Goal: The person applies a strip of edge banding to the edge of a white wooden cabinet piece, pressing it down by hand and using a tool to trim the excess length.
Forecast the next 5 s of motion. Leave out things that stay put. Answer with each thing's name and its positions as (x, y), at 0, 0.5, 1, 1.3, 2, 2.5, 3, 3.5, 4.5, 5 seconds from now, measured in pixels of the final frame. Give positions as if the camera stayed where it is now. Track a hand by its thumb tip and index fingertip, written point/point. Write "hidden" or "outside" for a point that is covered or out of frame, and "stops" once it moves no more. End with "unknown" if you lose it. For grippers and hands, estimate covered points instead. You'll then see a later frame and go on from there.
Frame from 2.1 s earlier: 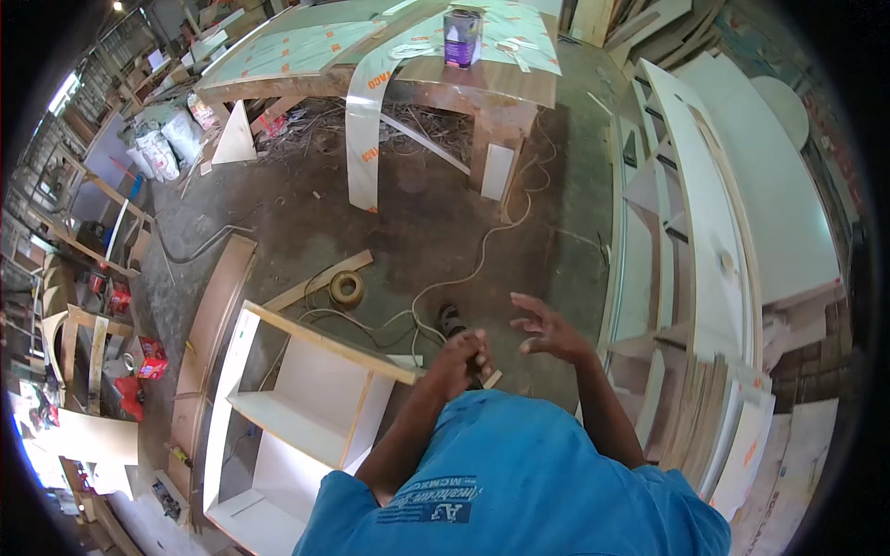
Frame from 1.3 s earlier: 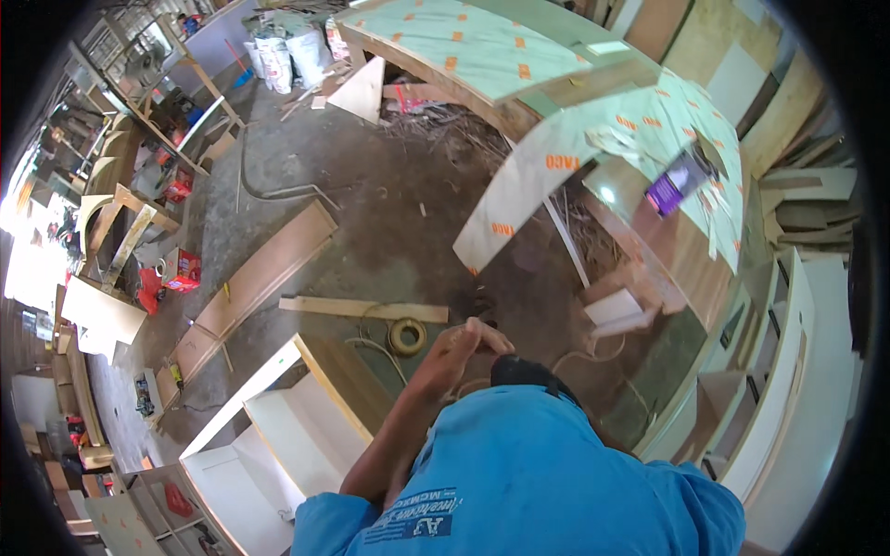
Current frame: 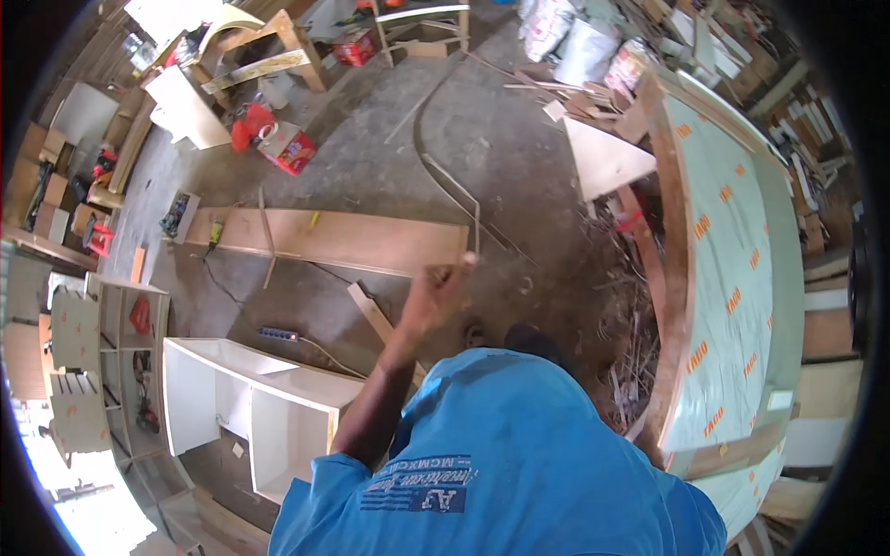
curled white edge banding strip: (268, 132) (268, 132) (268, 132) (268, 132) (268, 132) (268, 132) (265, 137) (222, 123) (162, 160) (110, 218)
left hand: (465, 265)/(460, 293) (354, 209)/(365, 230) (337, 255)/(337, 265) (343, 236)/(341, 247) (257, 145)/(264, 151) (304, 136)/(313, 136) (304, 122)/(315, 121) (235, 106)/(226, 117) (173, 158)/(175, 159) (135, 219)/(138, 222)
right hand: (572, 397)/(575, 397) (524, 248)/(526, 250) (415, 127)/(417, 127) (364, 112)/(365, 114) (314, 95)/(317, 96) (286, 127)/(284, 126) (280, 131)/(283, 131) (235, 119)/(238, 122) (156, 164)/(156, 169) (89, 216)/(89, 221)

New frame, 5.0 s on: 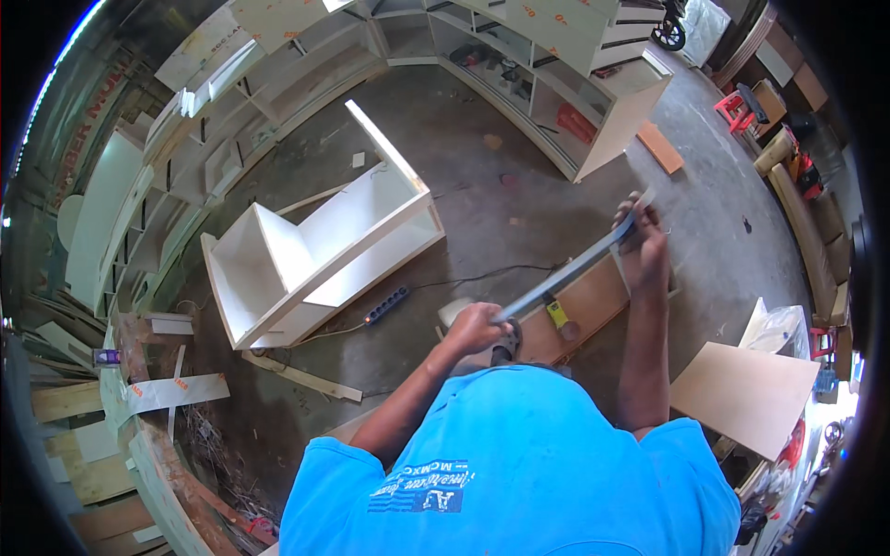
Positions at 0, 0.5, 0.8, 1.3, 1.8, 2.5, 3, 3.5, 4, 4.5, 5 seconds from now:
curled white edge banding strip: (556, 281) (583, 153) (507, 69) (437, 38) (360, 27) (292, 43) (252, 60) (213, 108) (208, 155) (222, 200) (251, 241)
left hand: (507, 330)/(499, 329) (463, 245)/(450, 234) (462, 104)/(464, 112) (424, 35)/(428, 40) (347, 39)/(342, 42) (274, 62)/(275, 63) (240, 83)/(241, 85) (211, 125)/(211, 128) (214, 167)/(216, 172) (230, 211)/(234, 217) (261, 255)/(262, 255)
right hand: (641, 205)/(632, 195) (606, 80)/(597, 71) (503, 51)/(501, 48) (428, 35)/(424, 34) (368, 25)/(373, 30) (299, 37)/(303, 41) (261, 61)/(265, 64) (221, 103)/(227, 103) (209, 148)/(214, 145) (219, 193)/(223, 189) (249, 235)/(252, 232)

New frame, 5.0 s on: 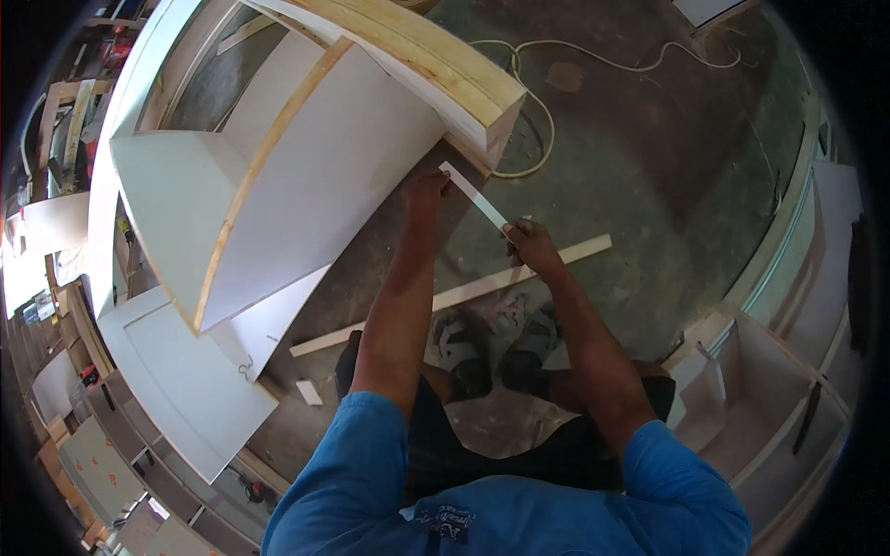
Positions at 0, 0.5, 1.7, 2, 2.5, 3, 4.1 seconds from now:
curled white edge banding strip: (484, 206) (491, 187) stops
left hand: (447, 172)/(448, 173) (446, 143)/(439, 141) (446, 140)/(442, 141) (446, 138)/(442, 138) (446, 138)/(443, 138) (439, 138)/(439, 136) (472, 156)/(467, 165)
right hand: (507, 226)/(505, 238) (501, 192)/(500, 202) (505, 187)/(503, 198) stops

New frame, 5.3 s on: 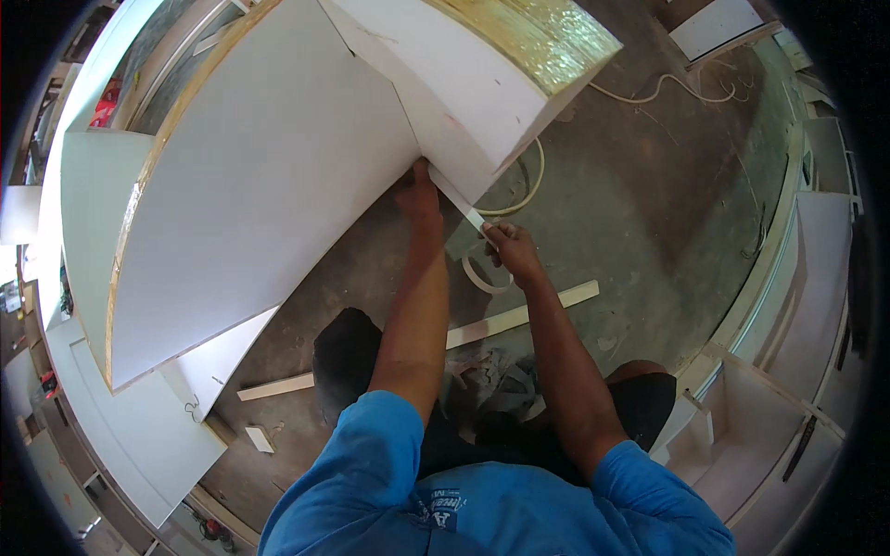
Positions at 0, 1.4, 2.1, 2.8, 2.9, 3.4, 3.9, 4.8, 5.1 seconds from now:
curled white edge banding strip: (476, 224) (490, 234) (491, 240) (487, 228) (488, 229) (488, 227) (493, 233) (493, 233) (486, 228)
left hand: (415, 156)/(416, 179) (470, 210)/(454, 207) (474, 210)/(451, 208) (446, 183)/(440, 190) (439, 178)/(435, 186) (419, 160)/(411, 164) (449, 180)/(440, 180) (304, 248)/(299, 222) (95, 195)/(95, 202)
right hand: (487, 226)/(484, 239) (493, 217)/(490, 223) (517, 213)/(516, 218) (506, 213)/(504, 217) (508, 215)/(506, 221) (517, 219)/(517, 226) (514, 210)/(513, 216) (451, 232)/(448, 203) (450, 235)/(454, 190)

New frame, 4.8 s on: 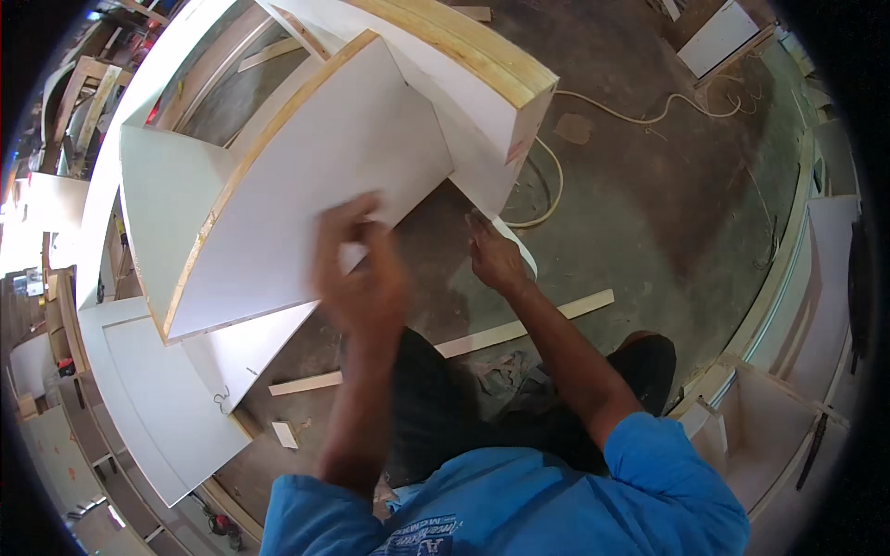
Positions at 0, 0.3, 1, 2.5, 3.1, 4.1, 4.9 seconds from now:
curled white edge banding strip: (516, 242) (510, 238) (517, 245) (518, 245) (512, 238) (497, 263) (518, 245)
left hand: (365, 233)/(364, 212) (207, 165)/(193, 176) (184, 166)/(199, 186) (178, 170)/(200, 190) (179, 157)/(206, 201) (171, 169)/(206, 191) (185, 151)/(211, 207)
right hand: (479, 241)/(477, 215) (479, 244)/(482, 204) (466, 228)/(474, 188) (465, 226)/(463, 182) (485, 260)/(496, 215) (489, 213)/(522, 207) (484, 245)/(482, 208)

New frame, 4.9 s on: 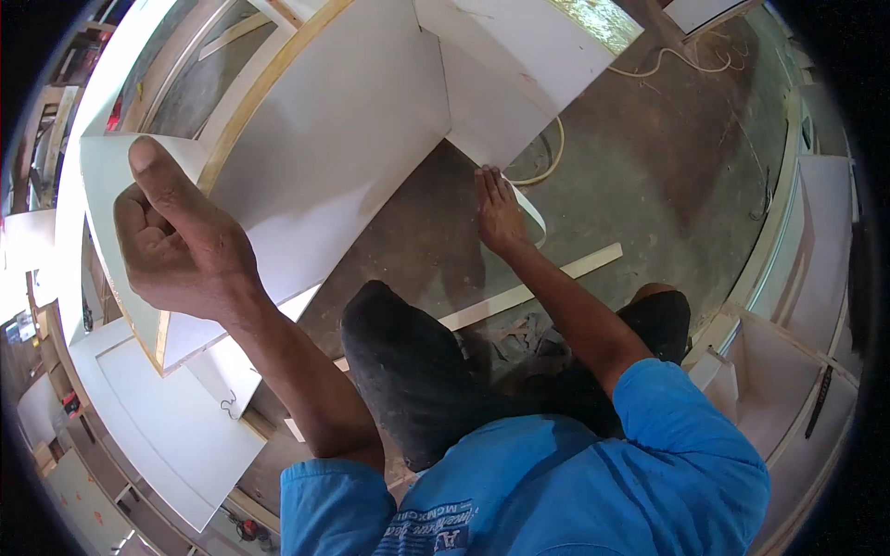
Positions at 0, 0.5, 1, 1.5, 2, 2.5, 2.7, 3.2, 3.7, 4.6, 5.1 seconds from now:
left hand: (146, 133)/(189, 204) (152, 129)/(189, 194) (155, 151)/(182, 191) (173, 157)/(199, 201) (156, 186)/(167, 229) (313, 545)/(326, 535) outside outside outside outside (371, 537)/(359, 528)
right hand: (489, 206)/(486, 168) (466, 186)/(462, 157) (454, 169)/(452, 142) (511, 238)/(505, 216) (713, 345)/(712, 336) (713, 392)/(712, 386) (706, 365)/(695, 373) (649, 326)/(643, 305) outside (683, 439)/(684, 432) (684, 499)/(686, 493)

